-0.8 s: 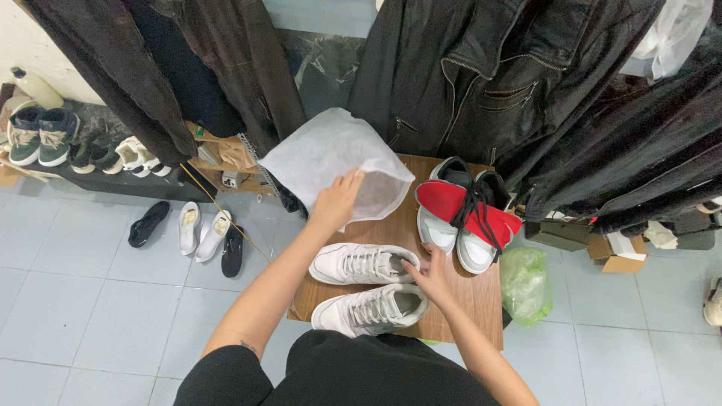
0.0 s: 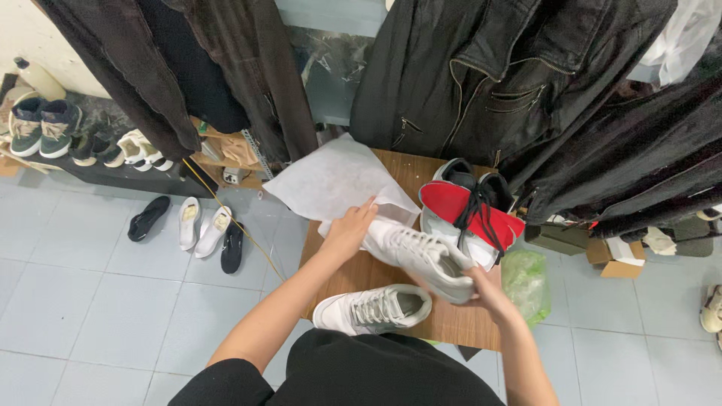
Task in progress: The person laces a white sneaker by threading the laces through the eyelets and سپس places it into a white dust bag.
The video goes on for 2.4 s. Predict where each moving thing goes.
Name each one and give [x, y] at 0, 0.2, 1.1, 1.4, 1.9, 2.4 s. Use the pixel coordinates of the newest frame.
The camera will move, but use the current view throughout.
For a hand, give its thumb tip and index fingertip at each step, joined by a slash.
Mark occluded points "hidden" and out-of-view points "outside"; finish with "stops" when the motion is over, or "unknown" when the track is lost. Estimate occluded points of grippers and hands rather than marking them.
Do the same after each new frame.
white dust bag: [338, 184] [347, 204] [365, 196] [357, 192] [360, 200] [356, 205]
white sneaker: [419, 257] [398, 239] [380, 194] [375, 182] [371, 182] [371, 188]
left hand: [357, 230]/[373, 206] [372, 246]/[390, 223] [368, 265]/[370, 261] [353, 264]/[358, 244] [334, 247]/[337, 228] [332, 257]/[337, 245]
right hand: [467, 270]/[459, 266] [435, 253]/[426, 253] [407, 203]/[393, 199] [399, 198]/[389, 194] [391, 195]/[387, 190] [416, 302]/[415, 287]

